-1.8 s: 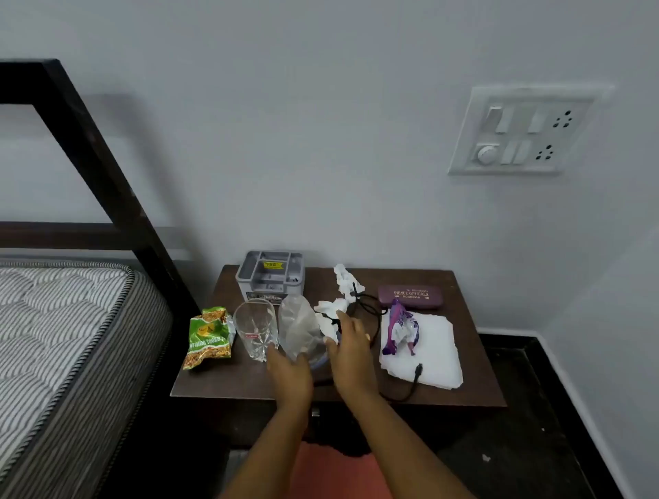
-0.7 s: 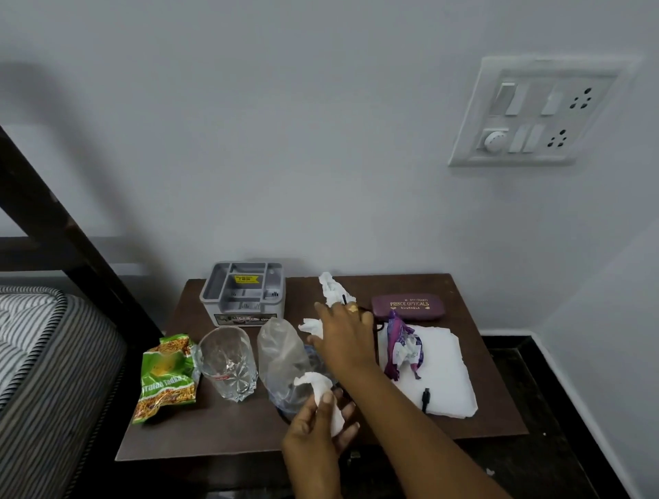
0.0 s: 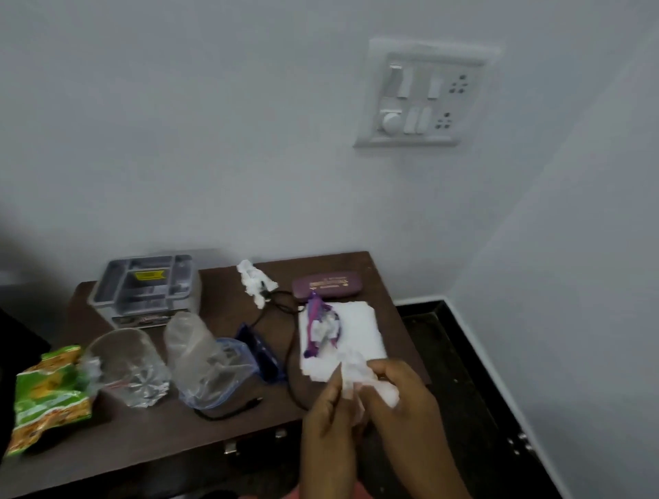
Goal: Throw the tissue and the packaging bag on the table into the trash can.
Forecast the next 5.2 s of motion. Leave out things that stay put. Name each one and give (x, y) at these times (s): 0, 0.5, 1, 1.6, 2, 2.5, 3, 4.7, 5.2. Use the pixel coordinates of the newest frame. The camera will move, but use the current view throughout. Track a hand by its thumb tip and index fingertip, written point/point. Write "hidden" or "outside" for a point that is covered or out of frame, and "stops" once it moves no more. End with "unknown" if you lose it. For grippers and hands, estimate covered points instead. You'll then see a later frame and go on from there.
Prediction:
crumpled white tissue: (355, 379) outside outside outside outside outside hidden hidden hidden
crumpled white tissue: (255, 282) (255, 282) (255, 282) (255, 282) (255, 282) (255, 282) (255, 282) (453, 370) outside
purple wrapper: (321, 325) (321, 325) (321, 325) (320, 317) (369, 311) outside hidden hidden hidden
left hand: (347, 392)/(349, 366) outside outside/(540, 488) (317, 328)/(316, 323) (367, 331)/(365, 315) outside (433, 363)/(432, 349) (456, 374)/(458, 362) unknown
right hand: (356, 386)/(354, 374) outside outside (336, 324)/(336, 311) (376, 317)/(364, 322) outside (514, 487)/(511, 469) (456, 374)/(449, 362) unknown

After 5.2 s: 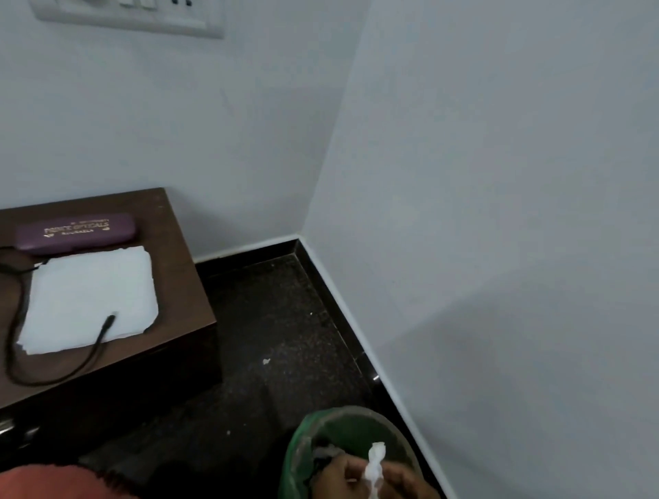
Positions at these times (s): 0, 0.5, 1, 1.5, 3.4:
crumpled white tissue: (274, 418) outside hidden hidden hidden

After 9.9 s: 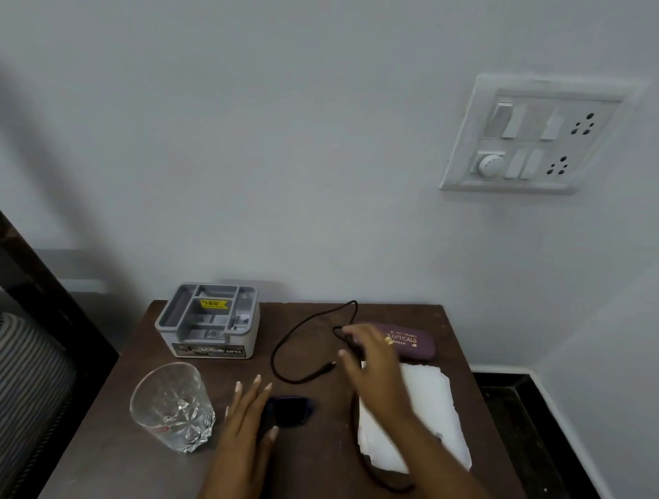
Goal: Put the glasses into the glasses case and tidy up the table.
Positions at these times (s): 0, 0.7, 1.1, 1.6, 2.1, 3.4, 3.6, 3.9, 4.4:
blue sunglasses: (280, 412) (280, 412) (280, 412) (280, 412) (280, 412) (280, 412) (268, 416) (277, 411) (301, 421)
maroon glasses case: (397, 341) (398, 338) (346, 426) (308, 482) (298, 474) (304, 465) stops
left hand: (274, 429)/(267, 382) (385, 360)/(373, 308) (315, 463)/(312, 386) outside/(270, 454) outside/(270, 438) outside/(260, 428) (252, 450)/(257, 412) (263, 405)/(240, 377) (256, 427)/(247, 390)
right hand: (341, 350)/(342, 329) (403, 361)/(408, 318) (350, 463)/(353, 392) outside/(309, 437) outside/(322, 487) (324, 407)/(311, 385) (319, 406)/(302, 385) (312, 402)/(298, 390) (350, 415)/(335, 408)

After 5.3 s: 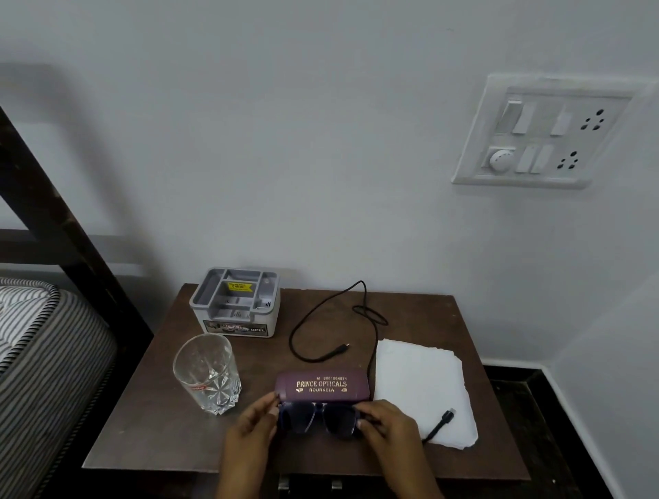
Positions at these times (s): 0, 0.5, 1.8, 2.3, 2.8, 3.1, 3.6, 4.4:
blue sunglasses: (320, 418) (322, 430) (322, 429) (319, 429) (326, 422) (326, 373) (319, 385) (321, 386)
maroon glasses case: (322, 386) (322, 386) (321, 377) stops
left hand: (274, 414)/(278, 396) (266, 423)/(269, 398) (297, 407)/(277, 348) (297, 405)/(276, 347) (293, 404)/(276, 346) (298, 405)/(277, 347) (296, 404)/(277, 347) (298, 405)/(282, 350)
right hand: (359, 422)/(349, 405) (365, 421)/(354, 402) (361, 349)/(348, 346) (337, 433)/(332, 413) (353, 408)/(339, 405) (355, 365)/(341, 361) (343, 370)/(330, 369) (361, 351)/(350, 353)

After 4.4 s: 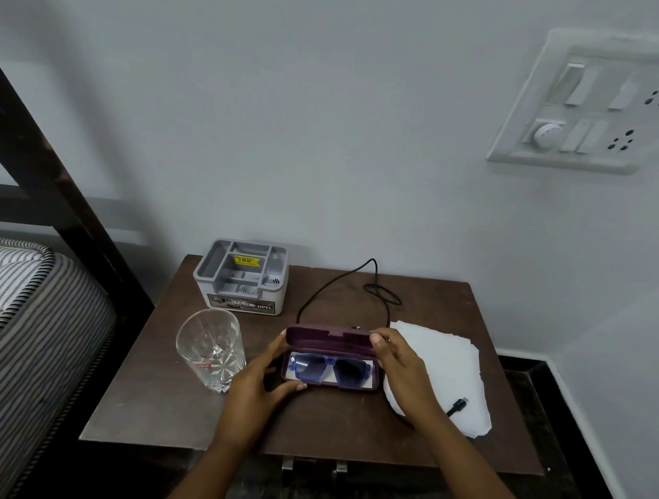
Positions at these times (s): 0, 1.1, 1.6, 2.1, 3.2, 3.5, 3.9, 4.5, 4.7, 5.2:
maroon glasses case: (332, 359) (333, 369) (330, 370) (444, 304) (431, 287) stops
stack of white napkins: (439, 378) (439, 378) (439, 378) (439, 378) (435, 373) (399, 367) (332, 359) (331, 369) stops
black cable: (380, 292) (380, 292) (380, 292) (380, 292) (380, 292) (372, 285) (333, 290) (322, 293) stops
clear drinking glass: (211, 350) (211, 350) (211, 350) (211, 350) (211, 350) (211, 350) (211, 350) (211, 350) (211, 350) (234, 355)
left hand: (305, 387)/(291, 330) (302, 384)/(299, 353) (309, 391)/(294, 337) (424, 311)/(407, 278) (436, 370)/(420, 345) (390, 373)/(377, 333) (320, 361)/(311, 315) (255, 396)/(258, 390) (231, 387)/(180, 364) (267, 385)/(223, 331)
right hand: (376, 336)/(363, 337) (363, 389)/(356, 357) (361, 389)/(355, 355) (469, 326)/(467, 293) (443, 356)/(464, 333) (398, 367)/(418, 335) (334, 349)/(337, 364) (262, 372)/(306, 319) (207, 388)/(251, 320) (227, 370)/(229, 336)

